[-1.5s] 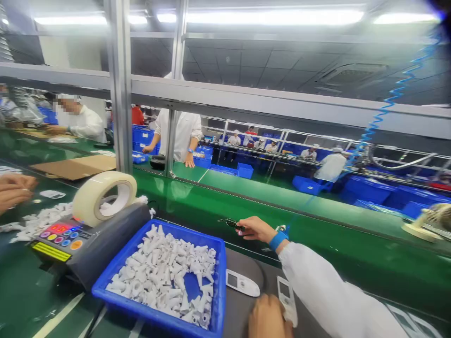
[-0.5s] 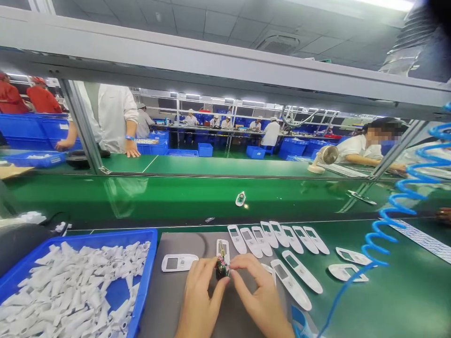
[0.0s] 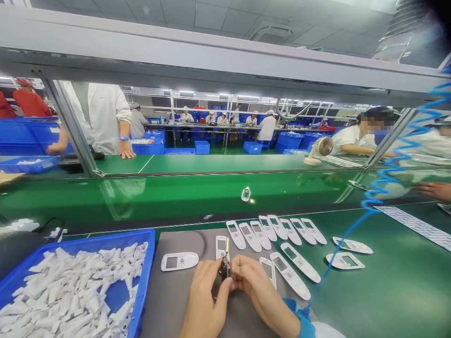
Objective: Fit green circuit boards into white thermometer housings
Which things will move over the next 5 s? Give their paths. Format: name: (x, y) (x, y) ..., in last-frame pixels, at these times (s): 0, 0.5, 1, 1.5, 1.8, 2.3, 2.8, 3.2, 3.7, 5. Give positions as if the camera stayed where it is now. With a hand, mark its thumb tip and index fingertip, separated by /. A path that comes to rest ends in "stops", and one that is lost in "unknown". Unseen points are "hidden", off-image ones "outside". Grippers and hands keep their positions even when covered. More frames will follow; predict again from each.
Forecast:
green circuit board with display: (225, 268) (228, 268) (209, 262) (191, 253) (193, 253) (197, 255) (208, 265) (211, 261) (214, 266) hidden
white thermometer housing: (222, 249) (222, 249) (222, 249) (222, 249) (222, 249) (220, 248) (220, 263) (231, 257) (220, 269) hidden
left hand: (228, 277)/(231, 264) (231, 279)/(235, 264) (206, 256)/(217, 251) (185, 245)/(193, 243) (187, 245)/(196, 242) (196, 249)/(202, 245) (207, 253)/(217, 252) (213, 256)/(218, 247) (218, 261)/(214, 253) unknown
right hand: (232, 264)/(237, 276) (234, 261)/(235, 275) (251, 253)/(251, 272) (203, 218)/(204, 219) (212, 229)/(212, 233) (227, 261)/(221, 260) (224, 277)/(223, 260) (229, 266)/(222, 257) (222, 282)/(213, 274) (115, 277)/(113, 277)

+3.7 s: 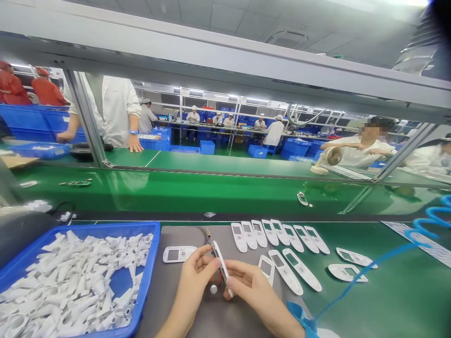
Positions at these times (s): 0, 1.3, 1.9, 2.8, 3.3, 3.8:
green circuit board with display: (217, 262) hidden hidden hidden (232, 280) (230, 287)
white thermometer housing: (222, 266) hidden hidden hidden (236, 282) (231, 292)
white plastic probe cone: hidden hidden hidden (148, 259) (248, 254) (249, 265)
right hand: (225, 277)/(215, 269) (120, 262)/(119, 263) (111, 278)/(110, 279) (152, 261)/(146, 249) (251, 249)/(248, 252) (250, 251)/(246, 259)

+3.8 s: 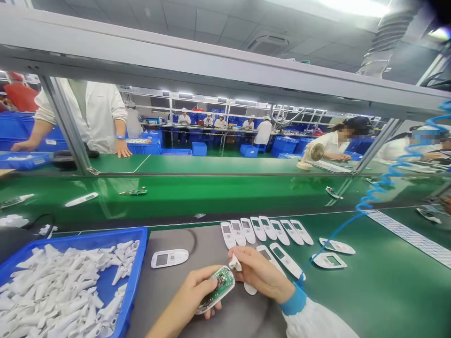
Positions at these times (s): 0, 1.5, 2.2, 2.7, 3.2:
green circuit board with display: (216, 287) (215, 271) (217, 269) stops
white thermometer housing: (219, 292) (216, 274) (219, 271) stops
white plastic probe cone: (235, 263) (228, 256) (227, 257) (230, 260) (230, 255)
left hand: (222, 276)/(229, 270) (212, 272)/(220, 262) (214, 274)/(220, 255) (213, 279)/(223, 256) (216, 276)/(216, 250)
right hand: (235, 249)/(232, 257) (229, 252)/(225, 253) (226, 257)/(222, 255) (224, 270)/(222, 265) (225, 258)/(231, 267)

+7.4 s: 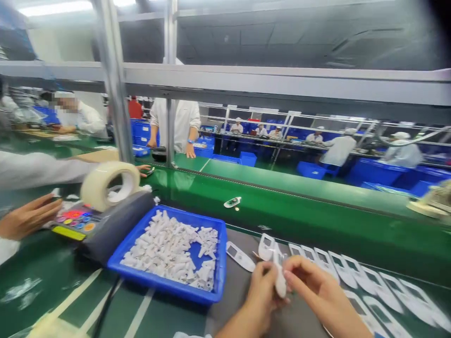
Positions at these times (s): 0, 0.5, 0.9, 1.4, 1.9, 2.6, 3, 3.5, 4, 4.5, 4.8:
green circuit board with display: hidden hidden hidden hidden hidden hidden hidden hidden (288, 255) (281, 264) (282, 266)
white thermometer housing: (279, 274) (287, 266) (290, 267) (289, 266) (289, 267) (290, 267) (291, 266) (296, 273) (289, 259) (283, 268) (284, 269)
white plastic probe cone: (276, 250) (286, 240) (290, 240) (290, 240) (290, 241) (291, 242) (294, 241) (301, 247) (280, 232) (265, 238) (265, 239)
left hand: (275, 267)/(279, 267) (285, 261)/(282, 258) (289, 263)/(287, 258) (288, 262)/(284, 257) (286, 263)/(281, 258) (290, 265)/(283, 258) (288, 260)/(292, 259) (295, 265)/(296, 265) (278, 251)/(283, 251) (274, 249)/(260, 239) (275, 249)/(268, 240)
right hand: (280, 271)/(281, 276) (300, 264)/(301, 272) (301, 262)/(302, 271) (301, 264)/(302, 272) (299, 263)/(299, 272) (296, 261)/(298, 269) (310, 258)/(299, 269) (307, 259)/(301, 272) (297, 275)/(284, 250) (298, 285)/(279, 264) (298, 284)/(279, 266)

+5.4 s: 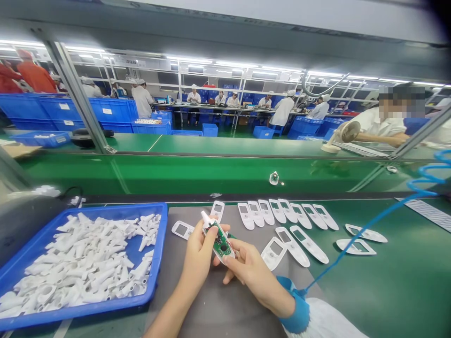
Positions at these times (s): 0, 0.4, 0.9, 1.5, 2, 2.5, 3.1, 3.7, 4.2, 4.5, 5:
green circuit board with display: (220, 241) (225, 231) (229, 234) (230, 235) (229, 247) (228, 258) (228, 244) (232, 183) (280, 180) stops
white thermometer housing: (221, 244) (229, 231) (233, 234) (234, 236) (231, 250) (230, 263) (232, 248) (232, 184) (281, 181) stops
white plastic probe cone: (206, 218) (202, 228) (207, 235) (207, 231) (212, 230) (220, 232) (211, 223) (227, 181) (273, 174) stops
green circuit board with display: hidden hidden hidden hidden hidden hidden (228, 235) (222, 240) (216, 235) (222, 238) (223, 238)
left hand: (218, 225)/(218, 219) (217, 227)/(209, 221) (222, 232)/(215, 222) (222, 229)/(217, 220) (227, 234)/(225, 228) (230, 236)/(233, 230) (214, 222)/(215, 221) (214, 246)/(218, 232) (206, 246)/(213, 232) (222, 238)/(218, 228) (223, 242)/(226, 232)
right hand: (219, 254)/(214, 249) (230, 241)/(223, 237) (228, 239)/(227, 245) (230, 245)/(228, 224) (231, 237)/(225, 235) (226, 248)/(223, 246) (233, 255)/(229, 262) (238, 180)/(234, 182) (220, 243)/(215, 230) (224, 240)/(222, 236) (236, 240)/(233, 242)

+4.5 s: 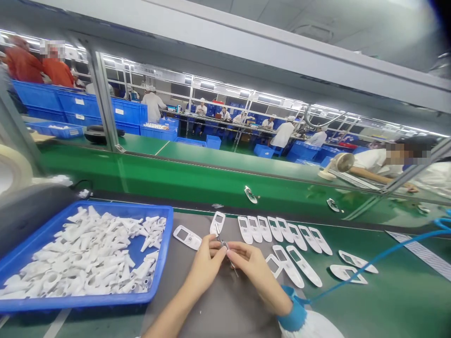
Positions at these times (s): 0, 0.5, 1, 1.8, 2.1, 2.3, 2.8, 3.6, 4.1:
green circuit board with display: (225, 247) (227, 247) (232, 249) (233, 254) (225, 250) (215, 238) (207, 238) (213, 244) (223, 247)
white thermometer housing: (217, 223) (217, 223) (217, 223) (217, 223) (217, 223) (217, 223) (217, 223) (223, 238) (229, 251)
left hand: (224, 247)/(220, 237) (226, 251)/(229, 241) (229, 255)/(236, 243) (236, 247)/(244, 242) (226, 233)/(235, 234) (210, 223)/(218, 226) (203, 223)/(209, 225) (212, 231)/(218, 231) (221, 234)/(228, 235)
right hand: (226, 249)/(224, 246) (239, 250)/(235, 252) (237, 250)/(239, 258) (243, 251)/(246, 261) (255, 248)/(259, 259) (241, 240)/(243, 245) (216, 208)/(216, 209) (222, 245)/(230, 249) (233, 255)/(231, 268)

